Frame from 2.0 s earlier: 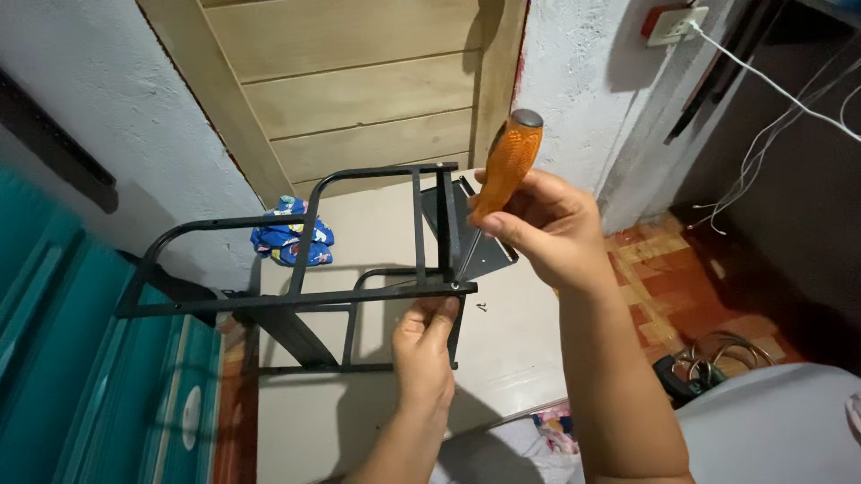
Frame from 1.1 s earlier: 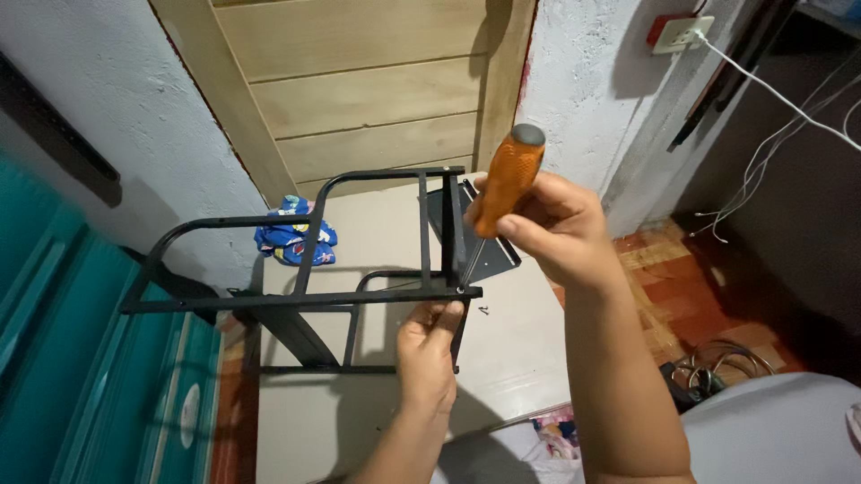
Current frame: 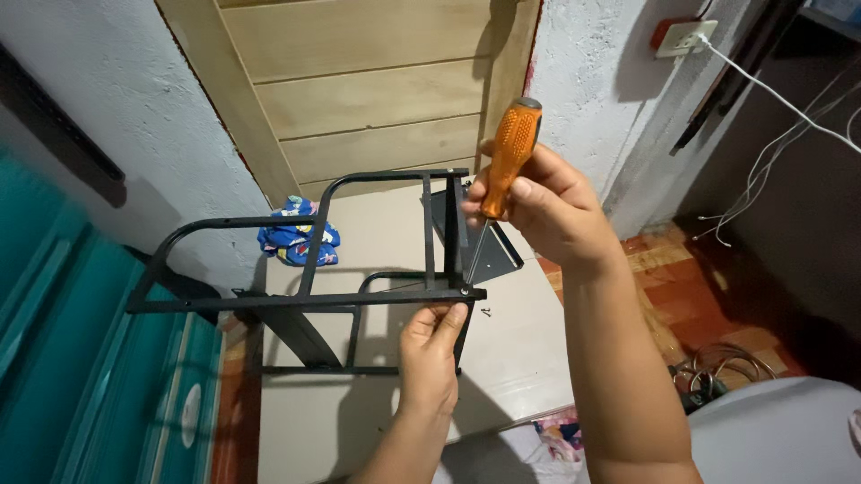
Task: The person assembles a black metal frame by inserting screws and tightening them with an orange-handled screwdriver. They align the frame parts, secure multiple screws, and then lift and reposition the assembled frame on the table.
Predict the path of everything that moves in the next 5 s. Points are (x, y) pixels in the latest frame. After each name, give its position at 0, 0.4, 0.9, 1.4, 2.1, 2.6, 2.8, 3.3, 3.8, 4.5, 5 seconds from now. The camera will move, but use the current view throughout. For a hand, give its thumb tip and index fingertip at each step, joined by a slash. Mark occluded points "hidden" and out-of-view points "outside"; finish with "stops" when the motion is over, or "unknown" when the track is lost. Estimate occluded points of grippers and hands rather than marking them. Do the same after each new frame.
orange-handled screwdriver: (503, 177) (510, 187) (505, 188) (561, 198) (485, 279) (473, 276) (472, 276) (467, 282) (463, 295) (482, 271) (485, 266)
left hand: (459, 308)/(461, 305) (461, 306)/(459, 304) (461, 308)/(458, 305) (461, 308)/(461, 306) (456, 306)/(458, 294) (450, 307)/(455, 293) (446, 300)/(452, 286) (448, 295)/(452, 282) (445, 300)/(448, 285) (422, 308)/(436, 296) (453, 314)/(455, 307)
right hand: (520, 183)/(489, 148) (523, 205)/(515, 147) (502, 213)/(491, 168) (554, 219)/(532, 179) (477, 296)/(477, 282) (474, 294)/(475, 274) (476, 294)/(471, 274) (474, 300)/(471, 276) (470, 309)/(461, 283) (486, 295)/(485, 279) (476, 293)/(476, 283)

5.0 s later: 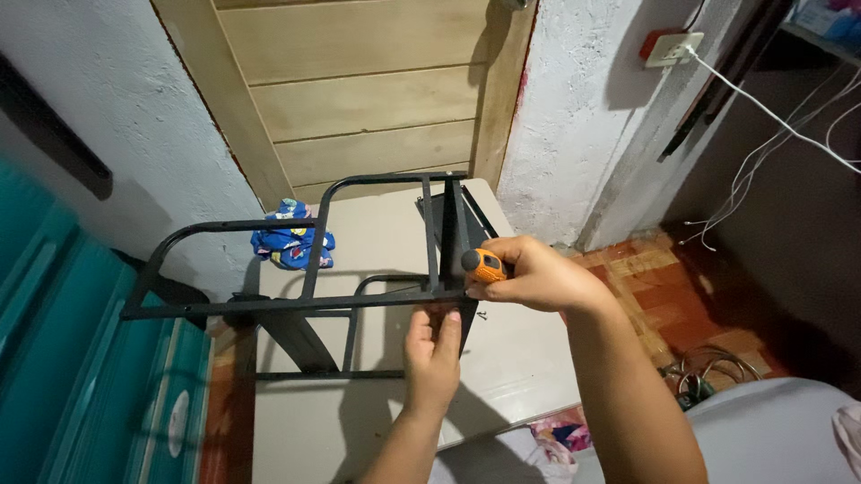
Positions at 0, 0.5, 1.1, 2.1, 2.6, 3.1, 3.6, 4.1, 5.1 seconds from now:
orange-handled screwdriver: (487, 269) (480, 271) (483, 265) (486, 266) (487, 268) (486, 270) (483, 273) (526, 240) (542, 182)
left hand: (454, 317)/(456, 310) (454, 312)/(458, 300) (449, 304)/(450, 294) (454, 304)/(456, 289) (466, 315)/(462, 289) (466, 311)/(463, 291) (462, 309)/(455, 294) stops
right hand: (478, 296)/(477, 286) (467, 301)/(474, 288) (471, 297)/(467, 283) (473, 297)/(472, 282) (474, 298)/(475, 286) (475, 298)/(478, 288) (470, 299)/(477, 290) (499, 260)/(497, 242) (589, 154)/(527, 163)

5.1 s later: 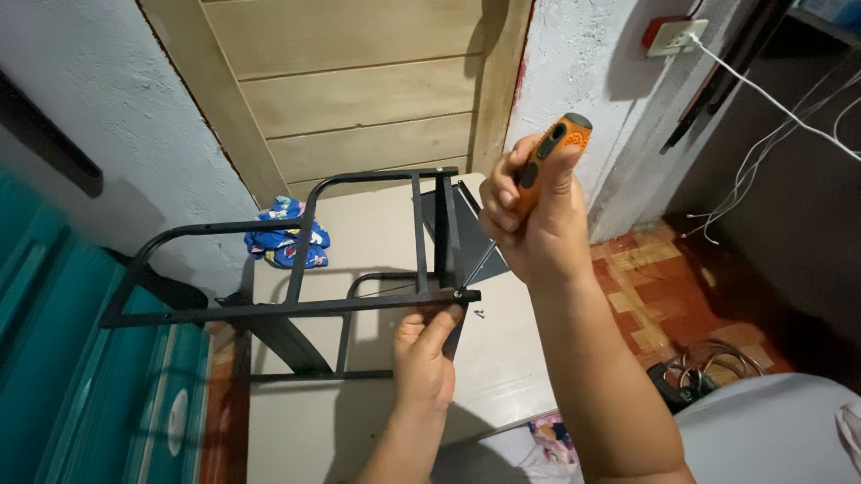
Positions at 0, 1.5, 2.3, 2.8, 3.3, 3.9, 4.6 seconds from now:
orange-handled screwdriver: (534, 184) (522, 180) (474, 184) (471, 198) (469, 205) (498, 187) (504, 185)
right hand: (584, 154)/(518, 163) (578, 141)/(507, 171) (508, 142)/(455, 146) (518, 163)/(446, 180) (505, 186)/(454, 173) (478, 178)/(509, 168) (503, 165)/(514, 140)

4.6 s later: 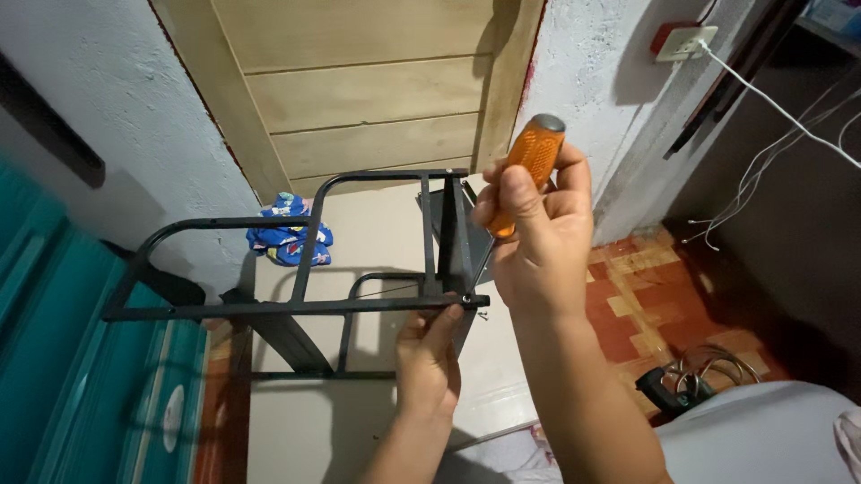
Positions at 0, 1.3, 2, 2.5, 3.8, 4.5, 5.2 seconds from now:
orange-handled screwdriver: (519, 188) (508, 192) (492, 196) (504, 198) (491, 192) stops
right hand: (520, 168)/(530, 143) (487, 192)/(533, 161) (477, 191)/(511, 159) (504, 194)/(502, 141) (479, 188)/(496, 133) (464, 201)/(507, 163) (473, 202)/(500, 162)

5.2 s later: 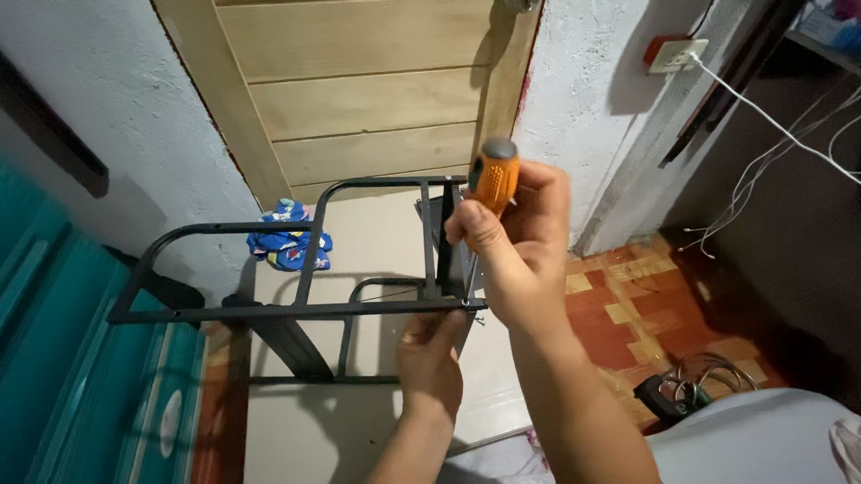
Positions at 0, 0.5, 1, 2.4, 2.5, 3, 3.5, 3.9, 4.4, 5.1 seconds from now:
orange-handled screwdriver: (490, 198) (486, 199) (489, 193) (513, 196) (516, 195) (524, 196) stops
small silver nut: hidden hidden hidden hidden hidden hidden (437, 364) (442, 395) (448, 408) (461, 408)
left hand: (457, 316)/(449, 305) (457, 315)/(446, 305) (457, 313)/(447, 305) (453, 317)/(454, 301) (452, 316)/(451, 300) (438, 326)/(444, 309) (428, 369)/(433, 360) (437, 394)/(450, 381) (439, 401)/(450, 398) (454, 409)/(463, 395)
right hand: (470, 206)/(495, 168) (480, 205)/(488, 155) (484, 190)/(485, 150) (492, 200)/(523, 172) (495, 199)/(524, 172) (503, 198)/(532, 175) (504, 198)/(534, 178) stops

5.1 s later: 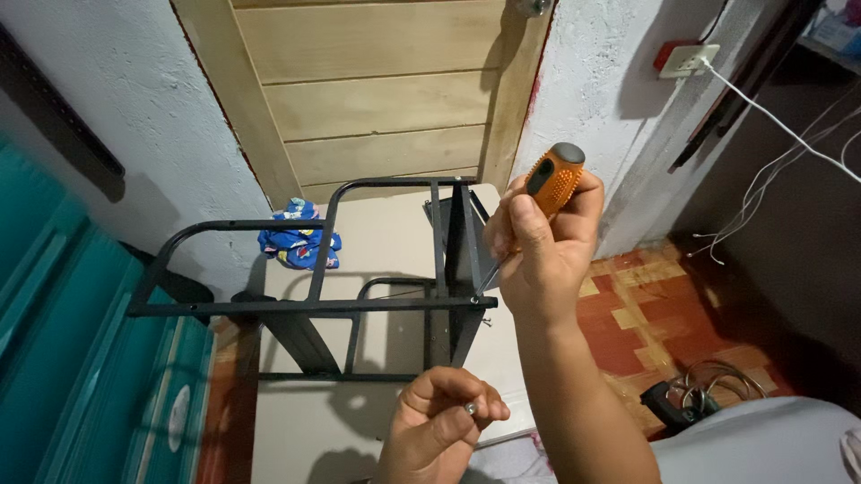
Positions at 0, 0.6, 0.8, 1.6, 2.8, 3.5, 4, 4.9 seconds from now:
small silver nut: (470, 409) (467, 405) (464, 393) (458, 358) (471, 425) (460, 449) (445, 440) (466, 366)
left hand: (463, 409)/(472, 395) (457, 405)/(467, 397) (464, 405)/(468, 392) (463, 367)/(462, 354) (485, 431)/(468, 414) (461, 457)/(451, 435) (428, 437)/(447, 426) (446, 368)/(464, 360)

